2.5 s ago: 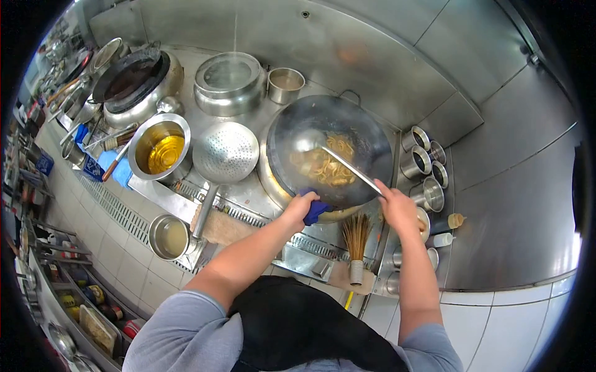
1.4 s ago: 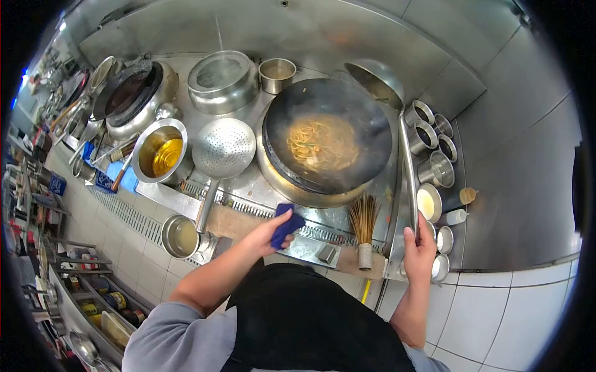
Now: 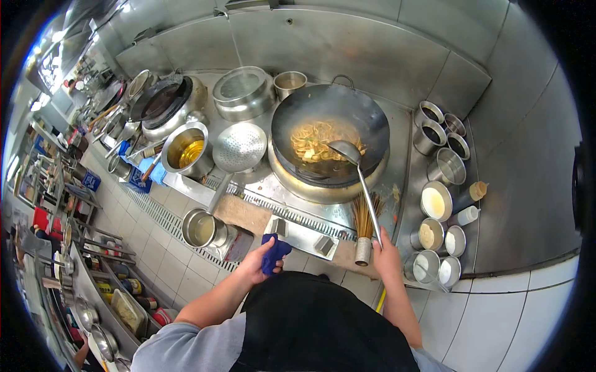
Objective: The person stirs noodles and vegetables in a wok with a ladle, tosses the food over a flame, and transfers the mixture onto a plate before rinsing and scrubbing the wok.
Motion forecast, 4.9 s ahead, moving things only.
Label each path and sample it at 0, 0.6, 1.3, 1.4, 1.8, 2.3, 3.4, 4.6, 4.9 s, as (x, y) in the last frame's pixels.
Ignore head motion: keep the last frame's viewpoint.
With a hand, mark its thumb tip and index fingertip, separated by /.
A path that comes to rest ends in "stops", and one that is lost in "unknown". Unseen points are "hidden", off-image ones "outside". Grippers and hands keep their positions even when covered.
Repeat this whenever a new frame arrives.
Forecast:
black wok: (331, 133) (331, 133) (331, 133) (331, 133) (321, 142) (314, 156) (319, 144) (319, 130) (319, 130)
long steel ladle with wooden grip: (364, 186) (338, 152) (340, 145) (329, 150) (331, 173) (342, 164) (348, 176) (366, 122) (367, 124)
blue cloth: (274, 253) (271, 242) (299, 187) (300, 187) (300, 196) (287, 230) (289, 208) (243, 216) (246, 214)
stir-fried noodles and vegetables: (324, 141) (325, 141) (324, 139) (324, 137) (324, 143) (324, 132) (312, 137) (305, 129) (305, 129)
left hand: (272, 237)/(284, 248) (267, 226)/(281, 237) (296, 166)/(307, 178) (301, 168)/(308, 178) (304, 180)/(305, 181) (292, 217)/(294, 216) (293, 195)/(293, 196) (246, 204)/(251, 213) (249, 204)/(254, 212)
right hand: (376, 242)/(382, 227) (363, 197)/(367, 181) (359, 190)/(365, 177) (351, 194)/(357, 180) (358, 218)/(363, 202) (373, 221)/(378, 200) (372, 240)/(379, 219) (375, 177)/(386, 165) (377, 180)/(389, 168)

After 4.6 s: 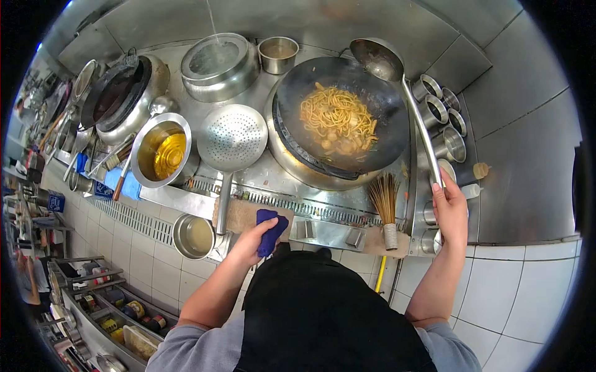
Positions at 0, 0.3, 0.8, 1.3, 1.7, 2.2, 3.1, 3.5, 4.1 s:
black wok: (343, 115) (343, 115) (343, 115) (343, 115) (343, 115) (343, 115) (348, 131) (339, 155) (341, 150)
long steel ladle with wooden grip: (419, 121) (420, 124) (421, 126) (362, 134) (366, 144) (363, 146) (395, 207) (385, 163) (396, 186)
blue cloth: (271, 232) (275, 230) (278, 232) (275, 238) (277, 235) (299, 216) (334, 204) (314, 237) (313, 238)
stir-fried noodles and vegetables: (337, 119) (337, 119) (337, 119) (338, 124) (340, 122) (349, 120) (350, 124) (361, 109) (353, 131)
left hand: (273, 218)/(278, 225) (279, 218)/(282, 224) (284, 220)/(286, 223) (279, 225)/(283, 228) (280, 224)/(284, 228) (299, 196)/(308, 204) (338, 185)/(338, 184) (320, 221)/(321, 215) (317, 220)/(319, 215)
right hand: (433, 185)/(438, 169) (436, 189)/(441, 173) (433, 184)/(437, 166) (394, 178)/(392, 160) (391, 184)/(393, 165) (392, 194)/(392, 175) (432, 252)/(433, 230) (407, 220)/(411, 201) (421, 239)/(424, 220)

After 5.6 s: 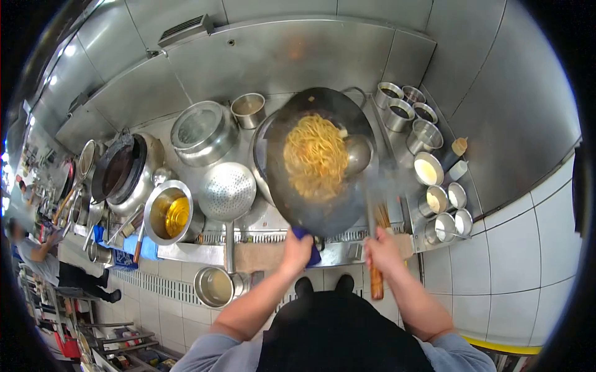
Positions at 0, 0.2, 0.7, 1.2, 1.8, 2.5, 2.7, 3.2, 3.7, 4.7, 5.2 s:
black wok: (321, 162) (333, 175) (317, 170) (320, 172) (317, 170) (315, 185) (306, 235) outside outside outside outside
long steel ladle with wooden grip: (371, 214) (360, 227) (346, 233) (345, 228) (347, 231) (366, 229) (367, 255) (302, 363) outside outside outside
blue cloth: (310, 248) (313, 244) (309, 249) (309, 250) (310, 252) (333, 252) (337, 294) outside outside outside outside
stir-fried noodles and vegetables: (316, 156) (325, 179) (314, 182) (317, 185) (314, 184) (314, 219) (315, 265) outside outside outside outside
left hand: (307, 234)/(305, 224) (313, 234)/(313, 229) (310, 239)/(309, 236) (309, 240)/(310, 237) (311, 238)/(313, 240) (327, 239)/(328, 241) (330, 284)/(332, 286) outside outside outside outside
right hand: (367, 238)/(367, 234) (367, 242)/(358, 239) (363, 268)/(350, 273) (336, 267)/(332, 265) (359, 270)/(351, 275) (328, 271)/(319, 272) (339, 290)/(330, 294) (332, 350)/(324, 354) outside outside outside

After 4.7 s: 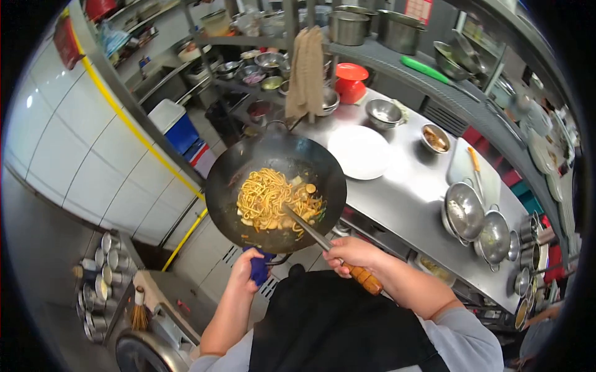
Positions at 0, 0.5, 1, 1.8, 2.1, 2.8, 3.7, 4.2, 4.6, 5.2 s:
black wok: (276, 193) (263, 189) (264, 188) (271, 192) (320, 188) (355, 179) (358, 164) (370, 164) (371, 165) (377, 157)
long steel ladle with wooden grip: (314, 234) (309, 228) (308, 222) (324, 226) (396, 226) (474, 188) (444, 178) (399, 153) (427, 169) (414, 177)
blue cloth: (260, 268) (248, 263) (240, 260) (252, 271) (305, 276) (359, 263) (364, 247) (374, 246) (373, 239) (376, 233)
round white plate: (359, 152) (359, 152) (383, 173) (393, 178) stops
stir-fried noodles and vegetables: (276, 199) (263, 193) (265, 189) (269, 193) (327, 191) (438, 162) (411, 176) (407, 180) (407, 188) (422, 187)
left hand: (260, 253)/(266, 249) (248, 250)/(255, 246) (241, 247)/(247, 242) (253, 259)/(257, 250) (305, 262)/(305, 253) (358, 247)/(351, 241) (362, 230)/(354, 224) (373, 228)/(365, 223) (372, 223)/(365, 218) (376, 217)/(369, 211)
right hand: (325, 255)/(328, 255) (344, 206)/(349, 200) (386, 206)/(391, 204) (342, 252)/(335, 246) (413, 250)/(405, 244) (491, 212)/(483, 208) (468, 217)/(465, 200) (438, 182)/(427, 164) (462, 196)/(453, 179) (451, 208)/(444, 188)

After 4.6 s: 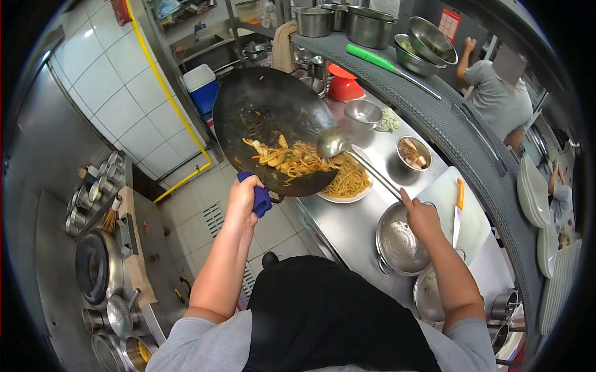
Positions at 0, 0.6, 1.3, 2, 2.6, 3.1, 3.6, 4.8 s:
black wok: (276, 132) (282, 127) (284, 123) (285, 120) (279, 122) (285, 128) (275, 127) (275, 127)
long steel ladle with wooden grip: (373, 170) (340, 165) (376, 178) (312, 165) (390, 182) (315, 146) (395, 180) (368, 179)
blue cloth: (260, 198) (263, 193) (261, 184) (260, 183) (259, 185) (264, 197) (253, 193) (251, 196)
stir-fried noodles and vegetables: (310, 165) (322, 167) (338, 175) (345, 174) stops
left hand: (260, 182)/(259, 176) (265, 177)/(264, 171) (263, 168)/(264, 164) (261, 166)/(260, 162) (258, 168)/(257, 165) (265, 179)/(265, 174) (254, 176)/(254, 171) (252, 180)/(252, 174)
right hand: (411, 215)/(403, 190) (382, 217)/(375, 189) (414, 218)/(406, 195) (358, 212)/(350, 186) (428, 222)/(421, 199) (358, 190)/(351, 163) (435, 222)/(426, 198) (417, 225)/(407, 200)

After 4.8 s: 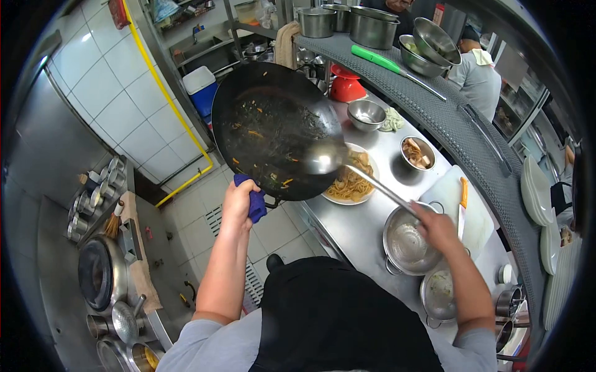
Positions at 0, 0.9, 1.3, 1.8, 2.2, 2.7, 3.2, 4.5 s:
black wok: (277, 131) (266, 131) (225, 164) (154, 239) (104, 252) (90, 250) (87, 262) hidden
long steel ladle with wooden grip: (372, 182) (413, 184) (304, 184) (241, 216) (224, 193) (192, 172) (116, 191) hidden
blue cloth: (255, 203) (241, 197) (193, 246) (160, 293) (122, 296) (107, 265) (110, 259) (155, 205)
left hand: (255, 186)/(255, 180) (240, 180)/(240, 177) (190, 228)/(196, 221) (152, 280)/(154, 278) (111, 286)/(114, 286) (98, 264)/(99, 261) (103, 263)/(104, 261) (151, 194)/(158, 197)
right hand: (423, 228)/(413, 203) (447, 235)/(442, 209) (345, 243)/(346, 231) (273, 240)/(282, 238) (243, 219)/(253, 222) (213, 193)/(220, 192) (139, 186)/(141, 184) (287, 72)/(298, 70)

